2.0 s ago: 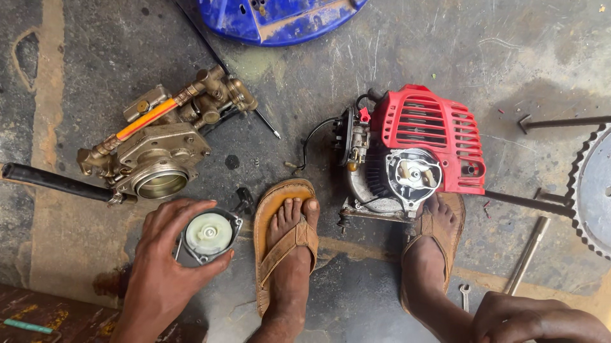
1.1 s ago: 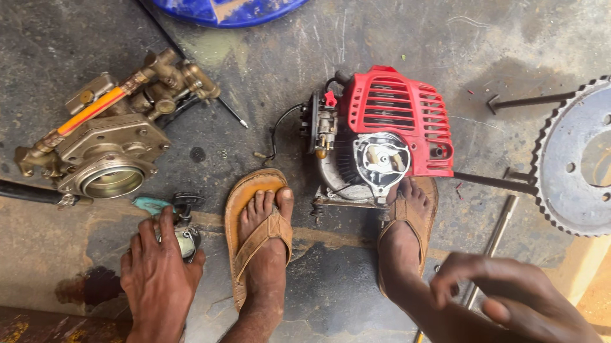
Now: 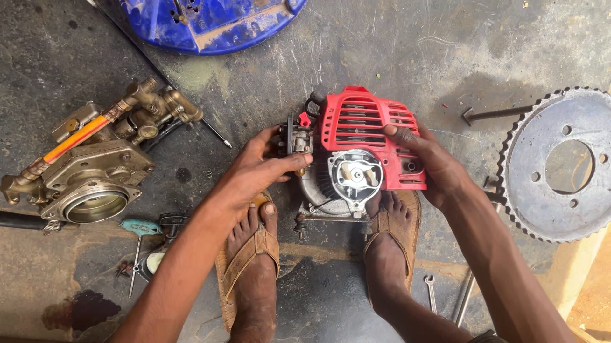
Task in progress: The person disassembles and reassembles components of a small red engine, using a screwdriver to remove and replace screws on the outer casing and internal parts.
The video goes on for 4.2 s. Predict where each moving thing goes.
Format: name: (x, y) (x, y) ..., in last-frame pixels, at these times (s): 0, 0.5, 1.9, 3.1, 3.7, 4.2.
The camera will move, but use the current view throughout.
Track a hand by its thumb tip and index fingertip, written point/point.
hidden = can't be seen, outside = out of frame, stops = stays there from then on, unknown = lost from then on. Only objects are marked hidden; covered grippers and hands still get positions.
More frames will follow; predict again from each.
small engine with red casing: (353, 151) (360, 147) (337, 157) (362, 162) (360, 163) (369, 167)
left hand: (306, 161)/(289, 129) (301, 188)/(277, 114) (311, 184)/(345, 120) (399, 234)/(401, 142) (397, 239)/(399, 143) (408, 228)/(417, 147)
right hand: (391, 128)/(388, 115) (398, 158)/(414, 90) (373, 194)/(388, 125) (383, 201)/(390, 170) (356, 288)/(338, 267) (195, 263)/(153, 248)

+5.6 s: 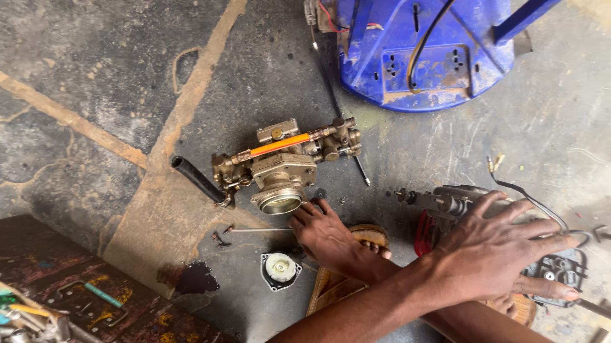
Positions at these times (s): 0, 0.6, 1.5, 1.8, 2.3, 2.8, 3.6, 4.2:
teal T-handle screwdriver: (284, 230) (316, 259) hidden hidden hidden outside outside outside
left hand: (564, 302)/(573, 242) (562, 313)/(577, 239) (538, 293)/(548, 225) (545, 291)/(546, 220) (549, 293)/(548, 220) (526, 301)/(552, 216) (527, 299)/(558, 217) (529, 302)/(557, 218)
right hand: (305, 235)/(290, 219) (338, 268)/(334, 250) outside outside outside outside outside outside

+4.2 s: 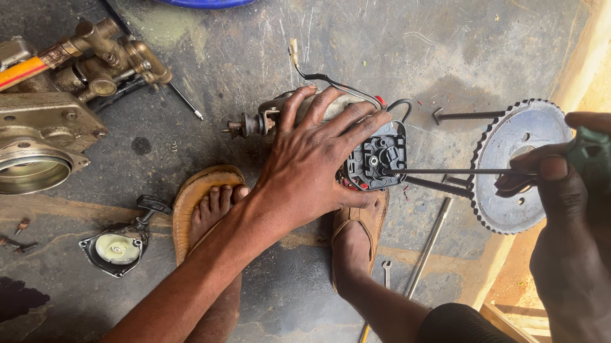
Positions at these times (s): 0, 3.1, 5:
small engine with red casing: (344, 145) (281, 132) (300, 124)
teal T-handle screwdriver: (582, 164) (430, 161) hidden
left hand: (373, 212)/(384, 115) (317, 201)/(332, 105) (298, 162)/(322, 97)
right hand: (546, 164)/(553, 142) (460, 192)/(444, 165) (414, 172)/(411, 153)

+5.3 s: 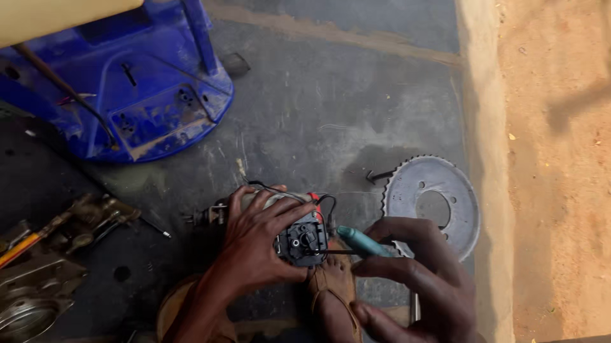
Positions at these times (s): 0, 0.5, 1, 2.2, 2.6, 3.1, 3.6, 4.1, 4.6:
teal T-handle screwdriver: (363, 244) (374, 246) (376, 255) (370, 242) (380, 260) (371, 258) (379, 238) (377, 203) (396, 182)
right hand: (357, 291)/(359, 259) (335, 266)/(352, 241) (334, 256)/(335, 246) (334, 258)/(342, 236) (326, 257)/(353, 250) (334, 259)/(335, 251) (320, 284)/(349, 217) (418, 243)/(364, 237) (447, 196)/(380, 227)

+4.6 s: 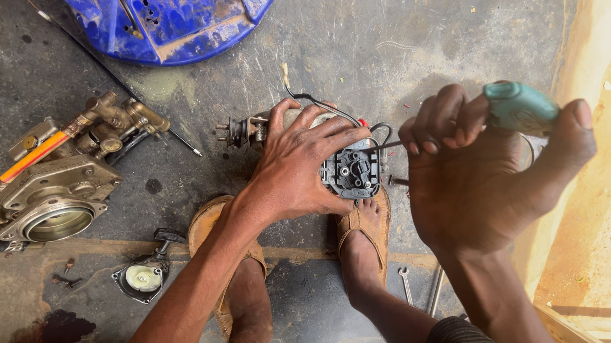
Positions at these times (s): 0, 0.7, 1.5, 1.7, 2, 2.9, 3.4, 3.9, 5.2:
teal T-handle screwdriver: (516, 110) (490, 118) (427, 110) (435, 125) (437, 170) (466, 107) (465, 122) (467, 119) (464, 136)
right hand: (591, 134)/(480, 167) (548, 117)/(464, 139) (404, 123)/(438, 113) (400, 119)/(438, 127) (405, 175)/(410, 153) (456, 140)/(451, 121) (456, 136)/(457, 112) (479, 128)/(466, 114) (455, 142)/(462, 139)

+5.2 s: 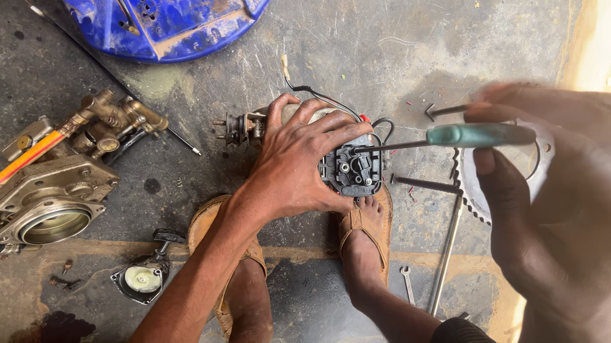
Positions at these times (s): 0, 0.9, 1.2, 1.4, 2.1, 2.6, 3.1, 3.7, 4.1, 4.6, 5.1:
teal T-handle screwdriver: (473, 135) (479, 122) (483, 136) (479, 122) (485, 132) (488, 138) (486, 150) (489, 141) (478, 137) (485, 133) (484, 128)
right hand: (464, 142)/(471, 139) (478, 149)/(480, 141) (485, 163)/(481, 134) (482, 165)/(476, 144) (482, 154)/(476, 138) (492, 151)/(477, 128) (497, 142)/(487, 136) (498, 148)/(489, 143) (490, 154)/(499, 142) (482, 161)/(488, 137) (482, 162)/(485, 142)

